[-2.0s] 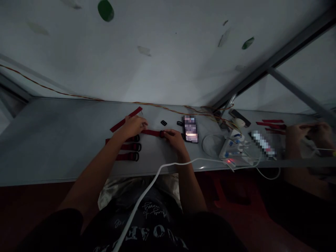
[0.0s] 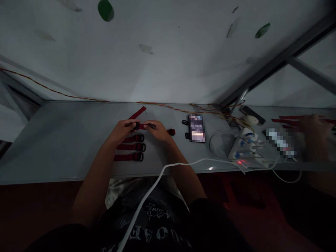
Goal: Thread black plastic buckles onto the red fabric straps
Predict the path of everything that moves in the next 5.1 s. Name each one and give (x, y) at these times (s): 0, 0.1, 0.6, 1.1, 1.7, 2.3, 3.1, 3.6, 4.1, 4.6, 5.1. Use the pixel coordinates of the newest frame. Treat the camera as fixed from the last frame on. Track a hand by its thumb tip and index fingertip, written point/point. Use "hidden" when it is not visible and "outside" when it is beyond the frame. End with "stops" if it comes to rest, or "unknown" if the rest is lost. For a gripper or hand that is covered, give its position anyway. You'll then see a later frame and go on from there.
red fabric strap with black buckle: (149, 127) (150, 127) (150, 127) (148, 131) (148, 131) (136, 127) (150, 131) (149, 127) stops
black plastic buckle: (137, 126) (138, 126) (142, 125) (146, 126) (145, 126) (145, 128) (145, 129) (147, 126) (150, 127) (150, 126) (155, 131)
left hand: (138, 123)/(140, 121) (140, 125)/(141, 122) (145, 126)/(142, 120) (145, 126)/(147, 124) (147, 128)/(144, 124) (129, 127)/(126, 125) (148, 134)/(148, 128) (149, 129)/(150, 122) (148, 129)/(154, 124) (147, 127)/(147, 126) (143, 124)/(144, 126)
right hand: (143, 125)/(140, 126) (143, 126)/(141, 126) (143, 124)/(142, 124) (147, 126)/(146, 126) (146, 125)/(146, 124) (146, 130)/(143, 127) (156, 128)/(157, 126) (151, 126)/(151, 125) (151, 126)/(153, 126) (147, 131)/(148, 125) (151, 132)/(151, 128)

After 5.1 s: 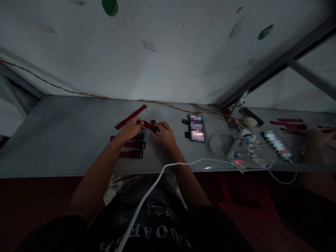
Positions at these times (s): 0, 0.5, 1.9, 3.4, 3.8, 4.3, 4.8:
red fabric strap with black buckle: (149, 126) (147, 127) (147, 123) (150, 120) (152, 129) (149, 124) (142, 121)
black plastic buckle: (155, 130) (152, 127) (151, 125) (153, 124) (155, 129) (153, 126) (146, 120)
left hand: (144, 122)/(144, 124) (152, 128)/(151, 127) (148, 127)/(150, 126) (149, 127)/(151, 127) (152, 128)/(151, 126) (146, 122)/(145, 120) (143, 128)/(147, 116)
right hand: (151, 130)/(151, 126) (151, 129)/(151, 126) (153, 128)/(152, 129) (152, 128)/(153, 127) (146, 135)/(148, 124) (149, 130)/(148, 122) (142, 126)/(143, 119)

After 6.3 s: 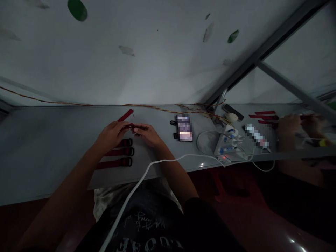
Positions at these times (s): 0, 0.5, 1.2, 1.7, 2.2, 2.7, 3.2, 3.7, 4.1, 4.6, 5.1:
red fabric strap with black buckle: (130, 127) (134, 131) (131, 132) (124, 132) (123, 137) (124, 139) (123, 141) (130, 146) (132, 144) (133, 143) (134, 146)
black plastic buckle: (132, 127) (135, 131) (132, 131) (127, 132) (126, 136) (126, 137) (127, 140) (129, 146) (133, 144) (135, 143) (137, 144)
left hand: (126, 129)/(130, 126) (124, 133)/(132, 132) (127, 134)/(131, 133) (120, 134)/(123, 135) (113, 139)/(119, 137) (120, 143)/(118, 141) (125, 143)/(126, 134) (126, 144)/(132, 143) (129, 144)/(136, 140) (130, 145)/(133, 141) (136, 150)/(136, 140)
right hand: (134, 129)/(132, 125) (132, 134)/(130, 129) (130, 132)/(129, 131) (121, 130)/(123, 133) (122, 144)/(122, 139) (128, 145)/(128, 138) (131, 146)/(129, 147) (133, 150)/(133, 149) (136, 149)/(137, 146) (134, 147)/(140, 142) (138, 150)/(142, 146)

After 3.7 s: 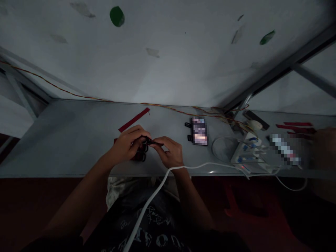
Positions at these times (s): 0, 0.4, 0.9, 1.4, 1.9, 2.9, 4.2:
black plastic buckle: (148, 141) (152, 139) (152, 139) (155, 140) (155, 138) (155, 138) (143, 139)
left hand: (146, 138)/(151, 139) (149, 139)/(155, 136) (149, 140)/(152, 137) (154, 146)/(154, 136) (153, 142)/(157, 132) (154, 145)/(159, 127) (130, 136)/(140, 137)
right hand: (151, 145)/(151, 144) (154, 145)/(155, 142) (152, 142)/(157, 139) (156, 145)/(160, 143) (157, 142)/(161, 139) (155, 143)/(156, 131) (149, 149)/(148, 139)

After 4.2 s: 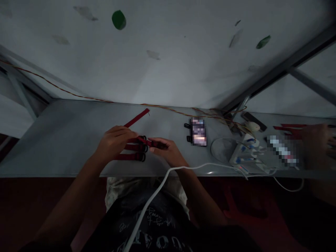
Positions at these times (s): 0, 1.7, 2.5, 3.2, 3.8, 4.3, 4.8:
red fabric strap with black buckle: (143, 141) (132, 131) stops
red fabric strap: (134, 120) (141, 114) (147, 115) (153, 124) (156, 121) (157, 125) (162, 128)
black plastic buckle: (143, 139) (141, 130) stops
black plastic buckle: (187, 126) (185, 123) (176, 121) (167, 127) (175, 125) (176, 128) (177, 135)
left hand: (131, 136)/(140, 137) (144, 116)/(144, 113) (158, 114)/(155, 116) (163, 121)/(161, 125) (156, 118)/(152, 123) (145, 122)/(144, 122) (154, 131)/(157, 131)
right hand: (149, 149)/(148, 139) (185, 128)/(182, 121) (175, 121)/(171, 121) (168, 127)/(164, 123) (174, 127)/(174, 126) (180, 128)/(179, 126) (182, 137)/(182, 135)

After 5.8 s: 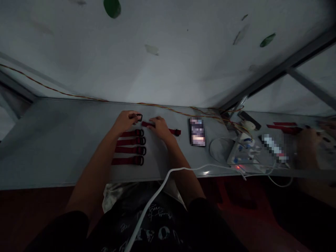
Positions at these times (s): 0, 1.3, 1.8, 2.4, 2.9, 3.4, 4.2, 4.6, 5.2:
red fabric strap: (161, 129) (152, 124) (153, 124) (151, 123) (149, 121) (147, 122) (134, 120) (140, 122) (148, 120)
black plastic buckle: (139, 118) (139, 120) (140, 120) (143, 120) (143, 119) (144, 120) (145, 121) (145, 123) (147, 120)
left hand: (143, 118)/(142, 117) (141, 117)/(141, 119) (141, 118)/(142, 119) (143, 117)/(142, 118) (144, 121)/(143, 118) (145, 120)/(145, 119) (126, 118)/(122, 116) (136, 123)/(138, 116) (148, 123)/(151, 118)
right hand: (148, 127)/(148, 122) (145, 121)/(144, 121) (146, 121)/(145, 122) (145, 119)/(143, 116) (149, 114)/(148, 116) (145, 120)/(144, 120) (143, 125)/(142, 118) (161, 121)/(162, 117) unknown

